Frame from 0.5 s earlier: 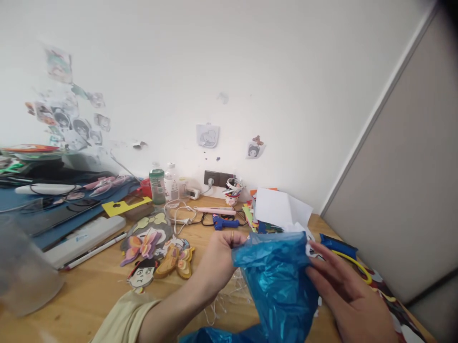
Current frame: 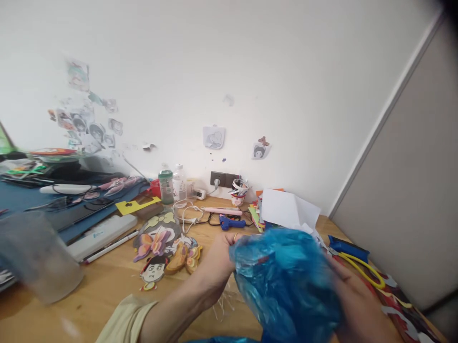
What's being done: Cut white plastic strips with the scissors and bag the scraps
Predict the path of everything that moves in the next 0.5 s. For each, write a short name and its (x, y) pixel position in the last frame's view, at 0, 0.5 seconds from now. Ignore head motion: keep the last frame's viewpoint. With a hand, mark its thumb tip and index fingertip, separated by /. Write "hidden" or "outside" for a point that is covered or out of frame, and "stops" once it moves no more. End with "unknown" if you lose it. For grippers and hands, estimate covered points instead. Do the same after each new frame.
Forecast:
blue plastic bag: (286, 281) (269, 285)
left hand: (274, 262)/(261, 262) (247, 243)/(247, 239)
right hand: (309, 259)/(298, 263) (326, 283)/(305, 264)

